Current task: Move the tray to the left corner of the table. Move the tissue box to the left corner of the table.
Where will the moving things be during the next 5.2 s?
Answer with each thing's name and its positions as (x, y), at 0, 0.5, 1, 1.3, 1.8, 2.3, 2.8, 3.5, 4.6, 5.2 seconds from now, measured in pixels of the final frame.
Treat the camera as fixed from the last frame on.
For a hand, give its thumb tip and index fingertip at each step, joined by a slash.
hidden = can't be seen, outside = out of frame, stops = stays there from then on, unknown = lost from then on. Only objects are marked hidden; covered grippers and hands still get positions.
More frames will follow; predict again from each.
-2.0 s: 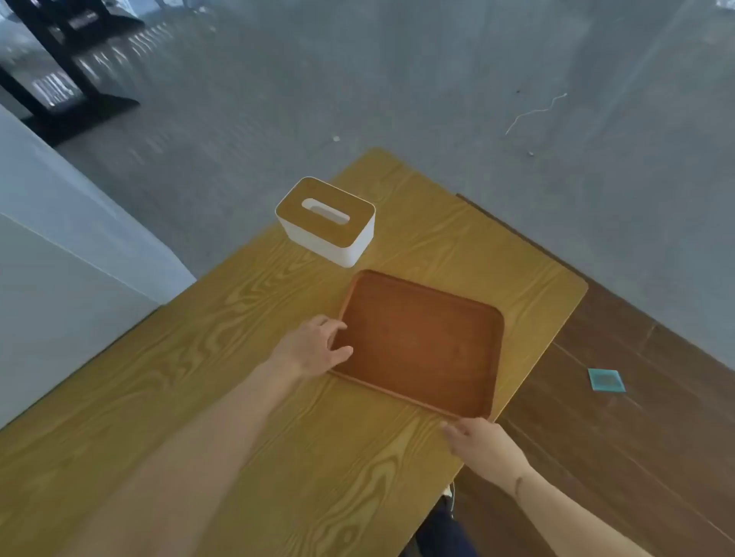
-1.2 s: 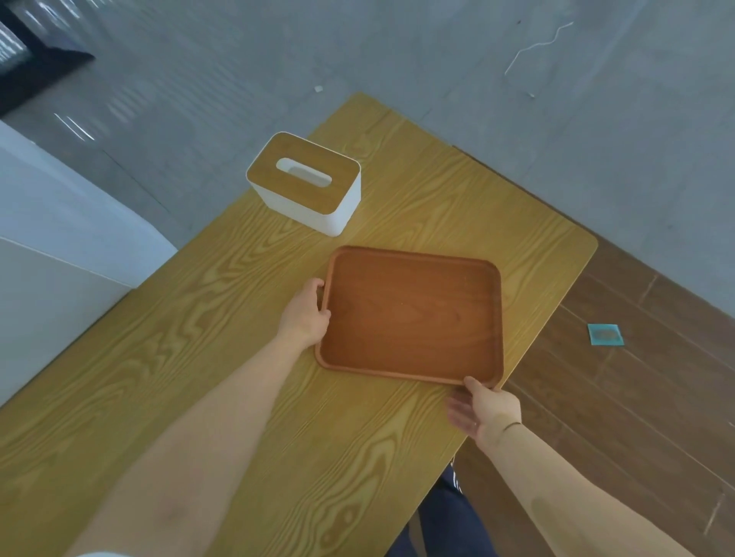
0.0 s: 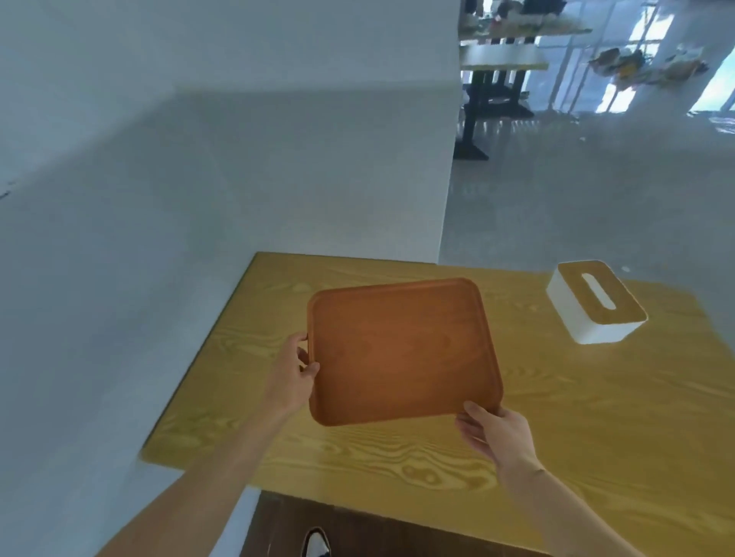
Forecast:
brown wooden tray: (402, 351) (292, 342) (284, 333) (299, 320) (325, 315) (368, 298) (380, 289) stops
left hand: (316, 361)/(307, 335) (212, 360)/(206, 336) (213, 342)/(209, 320) (231, 327)/(228, 307) (266, 315)/(265, 300) (316, 292)/(317, 280) (332, 287)/(325, 272) (339, 313)/(325, 285) (338, 320)/(325, 307) (336, 347)/(351, 343)
right hand: (466, 405)/(466, 408) (349, 387)/(354, 390) (331, 378)/(335, 384) (343, 358)/(347, 367) (362, 347)/(366, 359) (396, 330)/(399, 344) (412, 316)/(429, 331) (403, 322)/(441, 301) (399, 338)/(421, 335) (389, 373)/(403, 365)

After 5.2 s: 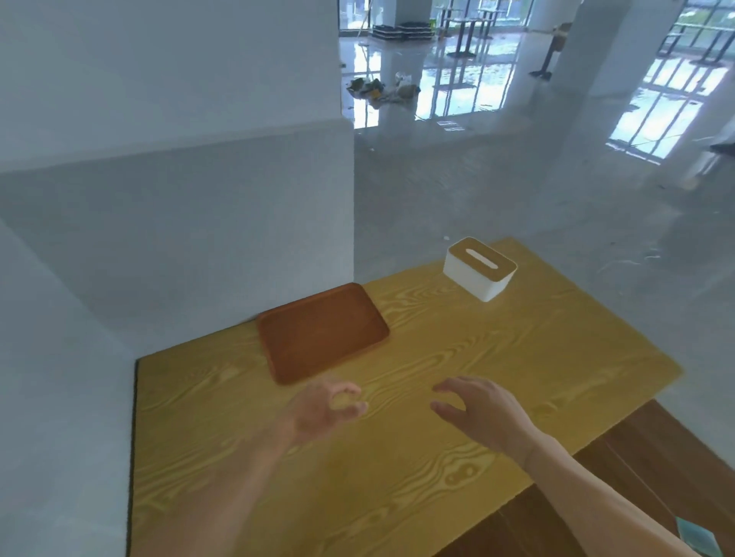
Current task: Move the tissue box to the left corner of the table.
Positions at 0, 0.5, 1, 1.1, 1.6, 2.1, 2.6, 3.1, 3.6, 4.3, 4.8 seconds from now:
white tissue box with wooden lid: (479, 268) (479, 268) (479, 268) (479, 268) (479, 268) (479, 268) (475, 274) (473, 276) (478, 284) (447, 358) (391, 468)
left hand: (370, 407)/(361, 396) (491, 419)/(481, 401) (564, 401)/(555, 383) (557, 395)/(549, 377) (504, 345)/(501, 333) (467, 289)/(471, 263) (457, 270)/(488, 240) (466, 278)/(482, 241) (482, 295)/(472, 245) (482, 390)/(430, 327) (441, 519)/(358, 455)
right hand: (432, 400)/(430, 386) (564, 428)/(558, 410) (646, 417)/(633, 405) (634, 405)/(621, 394) (559, 349)/(552, 341) (507, 286)/(525, 266) (479, 273)/(507, 250) (485, 284)/(500, 247) (504, 297)/(493, 244) (500, 375)/(453, 311) (457, 481)/(384, 421)

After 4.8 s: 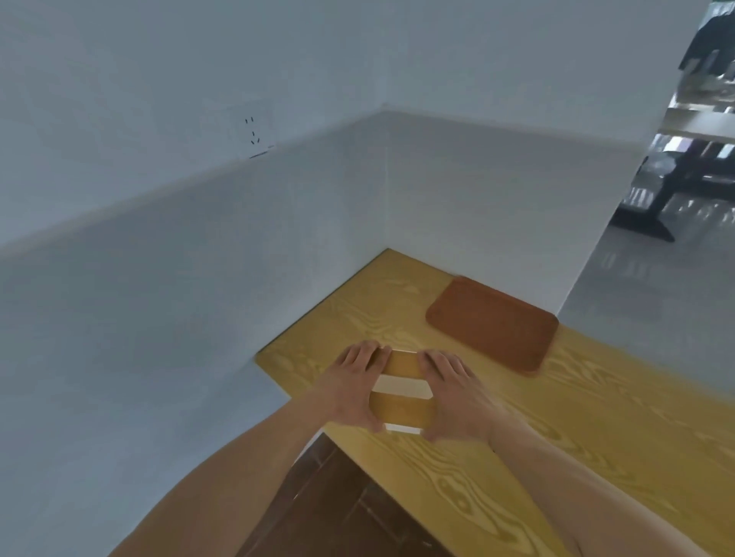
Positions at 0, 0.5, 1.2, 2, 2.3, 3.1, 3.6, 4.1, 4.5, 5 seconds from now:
white tissue box with wooden lid: (403, 390) (325, 364) (362, 320) (371, 292) (372, 290) (371, 284) (377, 271) (384, 260) (389, 254) (395, 249)
left hand: (387, 429)/(389, 346) (304, 395)/(316, 325) (342, 338)/(359, 288) (351, 303)/(373, 268) (353, 300)/(374, 264) (354, 310)/(358, 281) (364, 295)/(366, 270) (373, 280)/(377, 259) (376, 272)/(381, 253) (381, 268)/(388, 249)
right hand: (418, 432)/(418, 348) (332, 396)/(340, 326) (365, 344)/(380, 291) (369, 307)/(389, 269) (368, 305)/(389, 268) (361, 312)/(382, 294) (368, 298)/(388, 279) (377, 281)/(394, 265) (384, 274)/(398, 259) (392, 270)/(405, 254)

